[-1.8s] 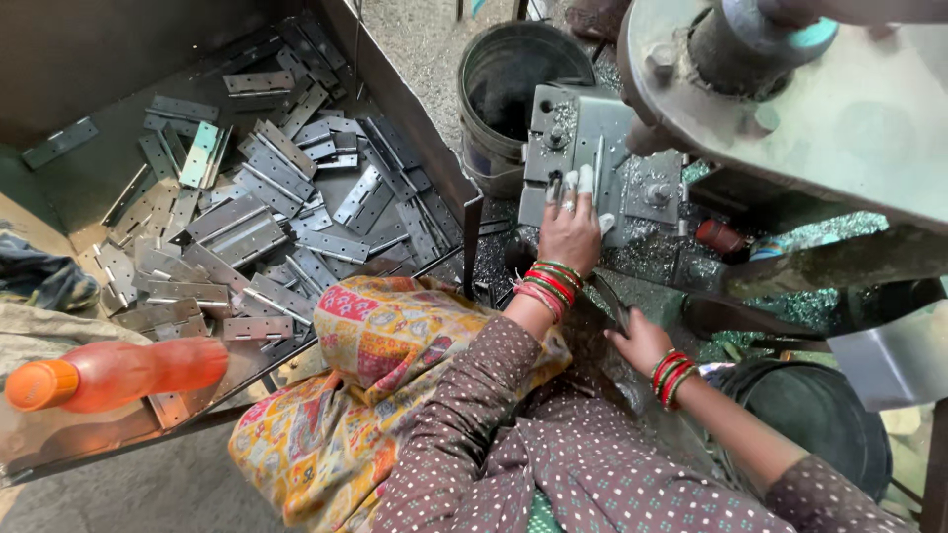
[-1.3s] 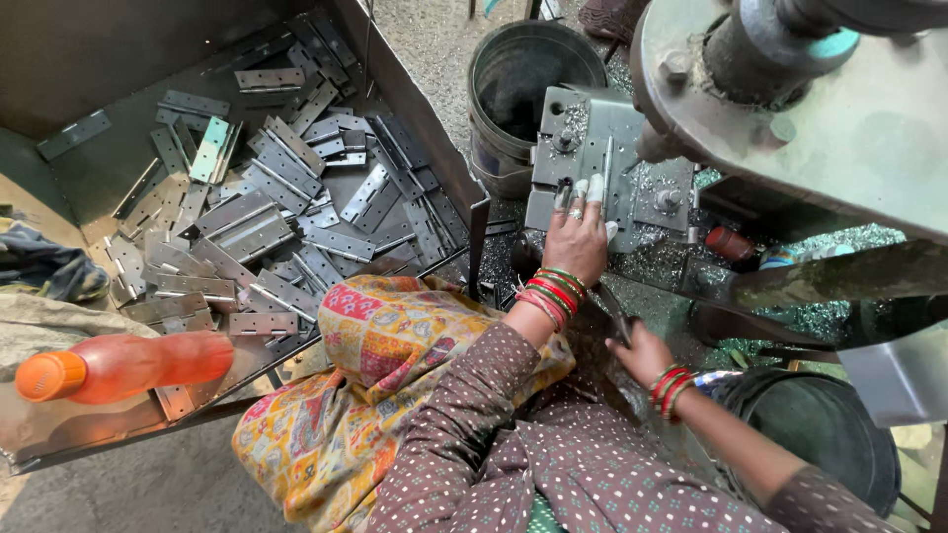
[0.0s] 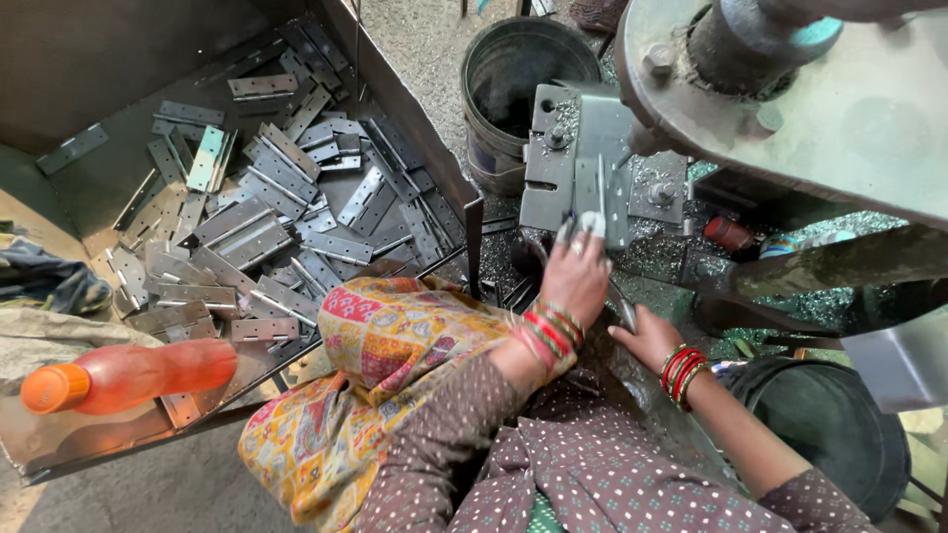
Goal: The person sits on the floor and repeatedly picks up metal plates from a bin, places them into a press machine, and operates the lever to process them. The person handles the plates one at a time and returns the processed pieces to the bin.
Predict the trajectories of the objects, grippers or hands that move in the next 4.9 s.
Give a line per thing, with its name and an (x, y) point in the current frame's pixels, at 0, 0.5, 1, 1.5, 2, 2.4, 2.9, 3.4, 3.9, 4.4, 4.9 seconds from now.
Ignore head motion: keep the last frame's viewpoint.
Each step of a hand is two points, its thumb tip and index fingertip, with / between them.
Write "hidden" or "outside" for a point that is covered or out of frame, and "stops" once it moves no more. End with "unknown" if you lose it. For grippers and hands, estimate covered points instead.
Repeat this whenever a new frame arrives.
steel hinge plate: (600, 198) (605, 204) (545, 185) (606, 211) (598, 194) (601, 198) (592, 176) (605, 144) (606, 136) (601, 130) (601, 130)
metal machine lever: (622, 308) (619, 303) (619, 311) (630, 307) (608, 321) (616, 318) (611, 312) (620, 317) stops
left hand: (606, 258)/(599, 240) (594, 233)/(590, 212) (587, 217)/(584, 194) (612, 252)/(591, 223) (602, 240)/(585, 215) (608, 244)/(584, 214) (592, 219)/(580, 194) (591, 205)/(587, 188) (598, 195)/(588, 182) (508, 206)/(503, 188) (264, 225)/(249, 217)

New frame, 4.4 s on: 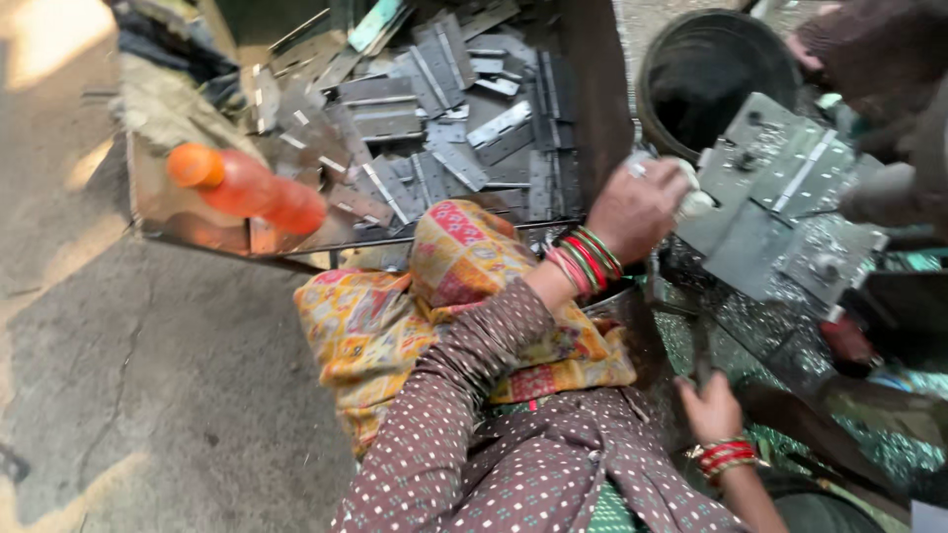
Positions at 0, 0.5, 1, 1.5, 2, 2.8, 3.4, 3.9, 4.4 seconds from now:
steel hinge plate: (387, 123) (387, 123) (382, 137) (382, 135) (382, 138) (389, 136) (565, 182) (741, 251) (742, 246)
metal machine lever: (701, 358) (702, 359) (708, 367) (707, 362) (709, 363) (709, 362) (706, 353) (708, 356) (676, 362)
left hand: (672, 206)/(676, 186) (411, 115)/(400, 101) (384, 155)/(386, 133) (417, 151)/(426, 140) (421, 142)/(418, 144) (378, 142)/(375, 136) (552, 192)/(577, 177) (729, 295)/(741, 273) (728, 284)/(728, 255)
right hand: (677, 377)/(705, 384) (681, 380)/(710, 388) (686, 384)/(705, 388) (686, 381)/(705, 386) (688, 384)/(709, 389) (688, 380)/(713, 391) (688, 369)/(713, 377) (688, 369)/(716, 374) (662, 376)/(682, 377)

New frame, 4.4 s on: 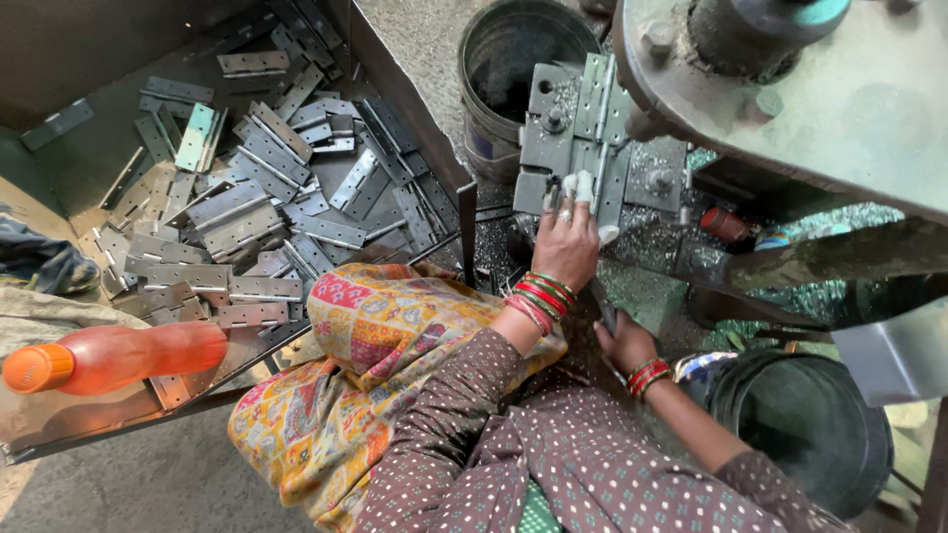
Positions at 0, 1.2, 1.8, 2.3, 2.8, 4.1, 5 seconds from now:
steel hinge plate: (598, 187) (599, 186) (596, 167) (599, 150) (610, 126) (595, 204) (562, 193)
metal machine lever: (604, 308) (606, 310) (621, 294) stops
left hand: (592, 228)/(581, 203) (590, 231)/(581, 209) (594, 217)/(583, 199) (589, 196)/(581, 187) (595, 189)/(587, 178) (593, 259)/(591, 237) (569, 215)/(536, 182)
right hand: (598, 327)/(617, 319) (600, 329)/(618, 312) (613, 319)/(635, 311) stops

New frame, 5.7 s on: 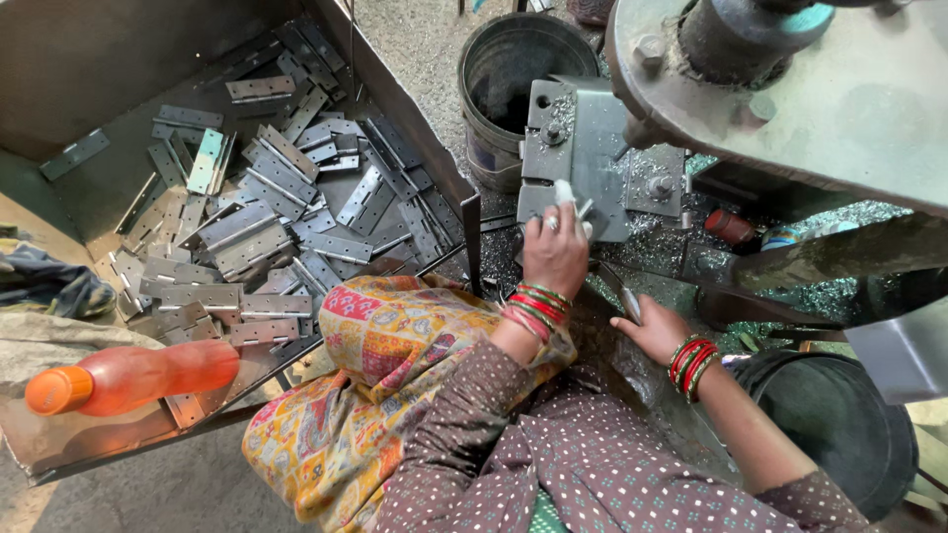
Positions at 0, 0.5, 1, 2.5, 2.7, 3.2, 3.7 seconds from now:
steel hinge plate: (570, 218) (579, 204) (596, 189) (611, 127) (604, 121) (570, 118) (612, 119)
metal machine lever: (627, 301) (626, 301) (622, 307) (634, 299) (619, 310) (586, 305) (634, 294)
left hand: (579, 222)/(567, 214) (586, 242)/(558, 209) (600, 228)/(586, 200) (598, 193)/(595, 183) (597, 179)/(598, 164) (559, 184)/(556, 173) (305, 249)/(293, 248)
right hand: (613, 318)/(639, 310) (616, 322)/(642, 313) (611, 329)/(631, 323) (623, 328)/(648, 317) (609, 328)/(631, 329) (575, 327)/(592, 312) (623, 325)/(647, 326)

